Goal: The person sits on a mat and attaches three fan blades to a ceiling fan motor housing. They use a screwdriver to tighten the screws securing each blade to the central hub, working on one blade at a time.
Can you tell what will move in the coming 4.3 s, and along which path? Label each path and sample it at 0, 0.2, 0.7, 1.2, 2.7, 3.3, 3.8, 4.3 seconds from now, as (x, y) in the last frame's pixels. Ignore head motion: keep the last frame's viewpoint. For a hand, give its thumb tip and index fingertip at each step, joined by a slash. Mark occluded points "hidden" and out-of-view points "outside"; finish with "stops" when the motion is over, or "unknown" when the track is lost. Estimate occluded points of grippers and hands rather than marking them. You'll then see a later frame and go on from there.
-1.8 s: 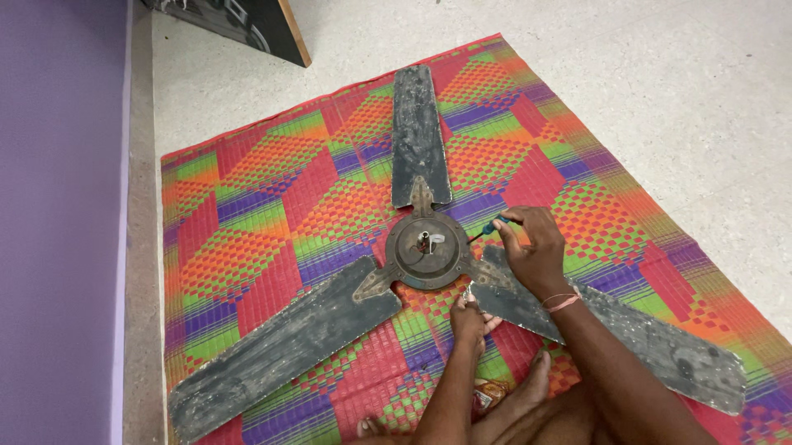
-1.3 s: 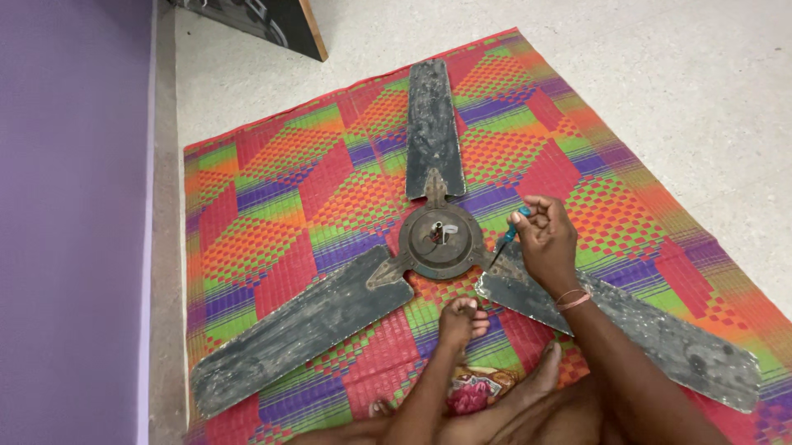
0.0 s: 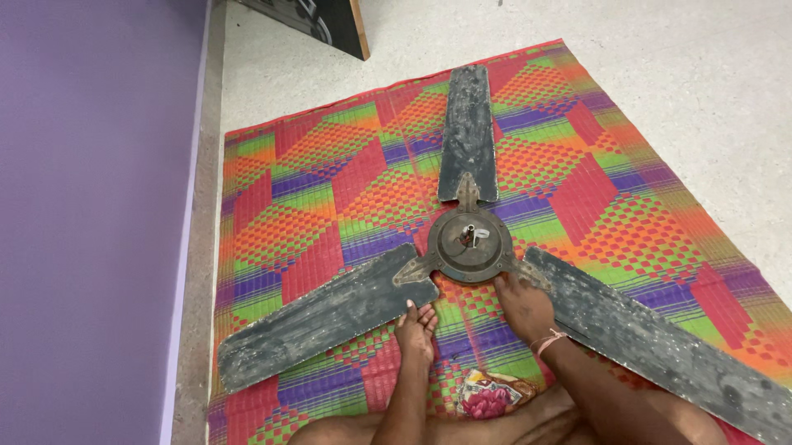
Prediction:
blue-handled screwdriver: hidden hidden hidden hidden (543, 296) (500, 268) (504, 262) (506, 262)
left hand: (412, 300)/(420, 307) (411, 304)/(421, 309) (412, 306)/(424, 312) (412, 307)/(423, 313) (412, 305)/(426, 310) (486, 285)/(481, 267) (494, 299)/(484, 277) (487, 291)/(488, 271)
right hand: (506, 299)/(502, 282) (508, 295)/(505, 283) (459, 367)/(455, 357) (459, 372)/(461, 365) (504, 283)/(502, 271) (503, 275)/(498, 259) stops

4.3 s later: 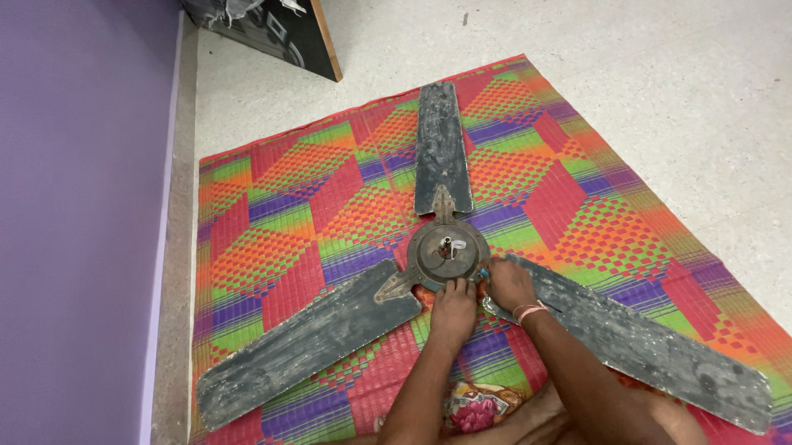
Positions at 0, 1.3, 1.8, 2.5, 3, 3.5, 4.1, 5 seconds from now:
worn dark gray fan blade: (629, 339) (630, 339) (626, 336) (629, 339) (625, 315) (626, 314) (629, 311) (627, 338)
left hand: (469, 301)/(468, 282) (488, 327)/(482, 291) (491, 330)/(482, 286) (494, 338)/(484, 290) (493, 347)/(492, 293) (496, 308)/(489, 308) (487, 291)/(489, 285) (482, 304)/(474, 302)

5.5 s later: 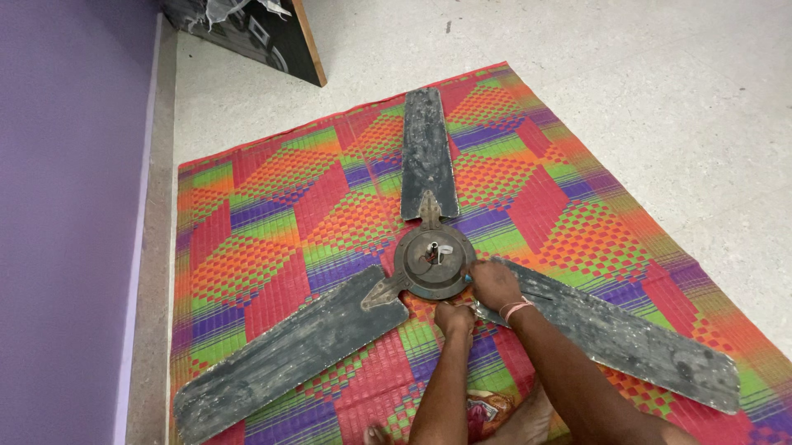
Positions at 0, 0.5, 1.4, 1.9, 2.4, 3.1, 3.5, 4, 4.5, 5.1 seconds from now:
blue-handled screwdriver: (469, 278) (469, 279) (472, 280) (473, 280) (475, 280) (477, 282) (476, 280) (485, 278) (483, 276) (499, 261)
left hand: (468, 305)/(460, 300) (466, 307)/(460, 300) (466, 320)/(460, 280) (465, 325)/(463, 284) (458, 327)/(465, 283) stops
right hand: (479, 283)/(467, 274) (480, 284)/(467, 274) (478, 285)/(470, 276) (479, 285)/(469, 277) (478, 285)/(471, 276) (475, 286)/(475, 276) (475, 286)/(471, 276) (472, 288)/(485, 257) (477, 291)/(478, 264) (486, 244)/(481, 226)

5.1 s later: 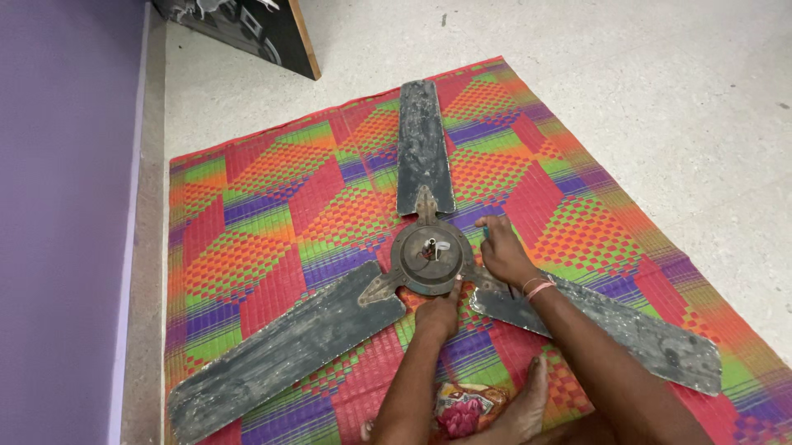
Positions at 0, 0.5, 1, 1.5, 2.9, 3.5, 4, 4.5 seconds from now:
blue-handled screwdriver: (496, 256) (488, 242) (481, 246) (480, 247) (474, 247) (480, 249) stops
left hand: (451, 320)/(457, 277) (455, 303)/(457, 274) (459, 309)/(459, 274) stops

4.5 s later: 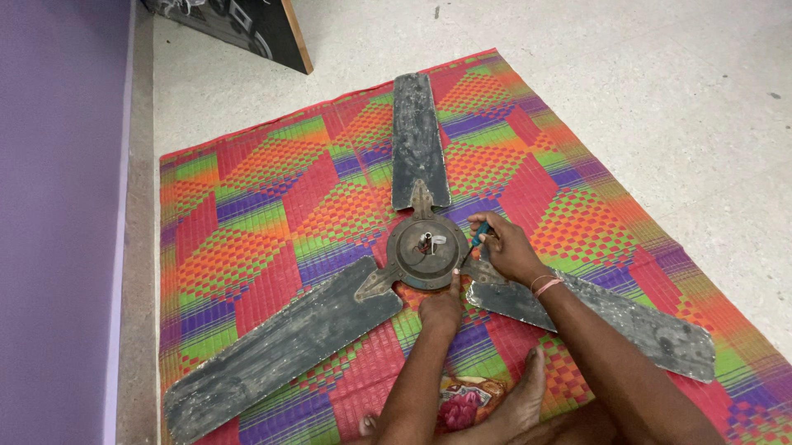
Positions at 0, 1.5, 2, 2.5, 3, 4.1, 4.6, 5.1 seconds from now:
left hand: (457, 307)/(454, 269) (457, 305)/(453, 269) (458, 304)/(454, 269) (457, 304)/(453, 268) (451, 305)/(451, 267) (448, 301)/(452, 269) stops

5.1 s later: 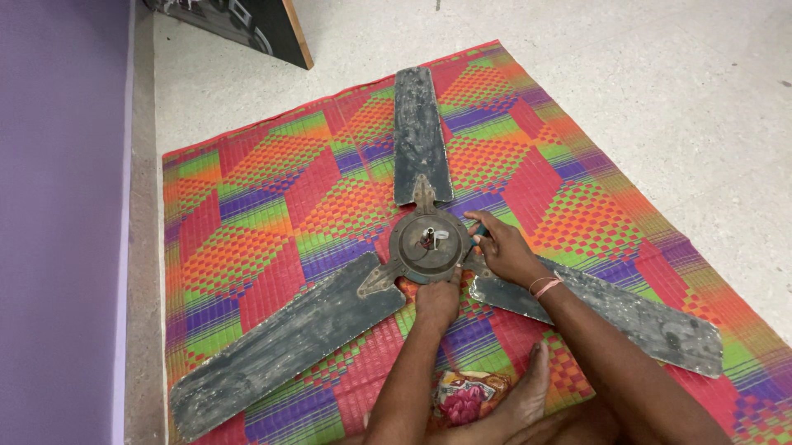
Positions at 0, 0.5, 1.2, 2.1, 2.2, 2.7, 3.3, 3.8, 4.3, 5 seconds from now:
blue-handled screwdriver: (476, 239) (474, 241) (475, 247) (468, 253) (469, 254) (475, 253) (464, 266) stops
right hand: (476, 240)/(467, 213) (474, 239)/(469, 231) (482, 248)/(476, 239) (472, 242)/(474, 238) (479, 248)/(483, 245) (477, 259)/(473, 250) (475, 268)/(474, 259) (474, 271)/(471, 260) stops

